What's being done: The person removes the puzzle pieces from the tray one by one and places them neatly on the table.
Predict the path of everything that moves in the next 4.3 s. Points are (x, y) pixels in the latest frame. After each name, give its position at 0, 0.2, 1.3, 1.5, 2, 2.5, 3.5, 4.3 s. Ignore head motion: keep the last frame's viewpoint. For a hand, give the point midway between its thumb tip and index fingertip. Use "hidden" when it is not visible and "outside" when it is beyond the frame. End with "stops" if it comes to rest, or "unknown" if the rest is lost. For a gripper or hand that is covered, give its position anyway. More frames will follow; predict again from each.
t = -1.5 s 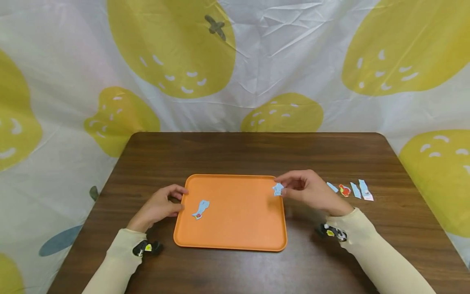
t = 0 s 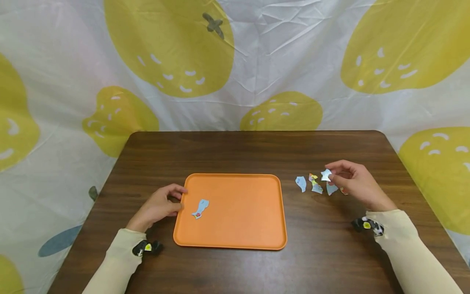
small light blue puzzle piece: (326, 175) (335, 175) (371, 182) (377, 185) (379, 189) stops
right hand: (325, 171) (334, 171) (366, 178) (370, 181) (373, 184) (369, 179) (334, 171) (308, 170)

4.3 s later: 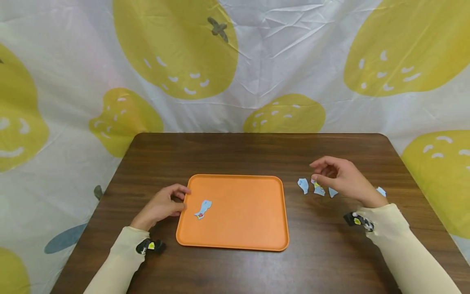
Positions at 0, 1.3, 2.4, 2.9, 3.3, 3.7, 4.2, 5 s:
long blue puzzle piece with pink spot: (203, 209) (203, 209) (203, 209) (203, 209) (204, 210) (205, 210) (207, 204) (219, 197)
right hand: (310, 171) (256, 179) (215, 193) (210, 201) (212, 205) (214, 205) (212, 198) (223, 193)

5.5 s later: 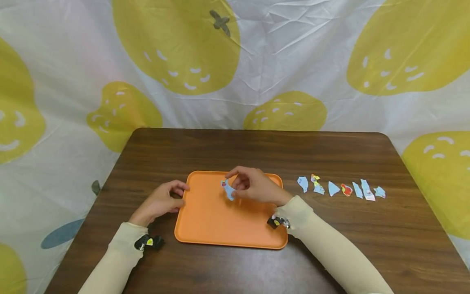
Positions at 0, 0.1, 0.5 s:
long blue puzzle piece with pink spot: (228, 189) (231, 189) (240, 185)
right hand: (232, 185) (234, 184) (244, 180)

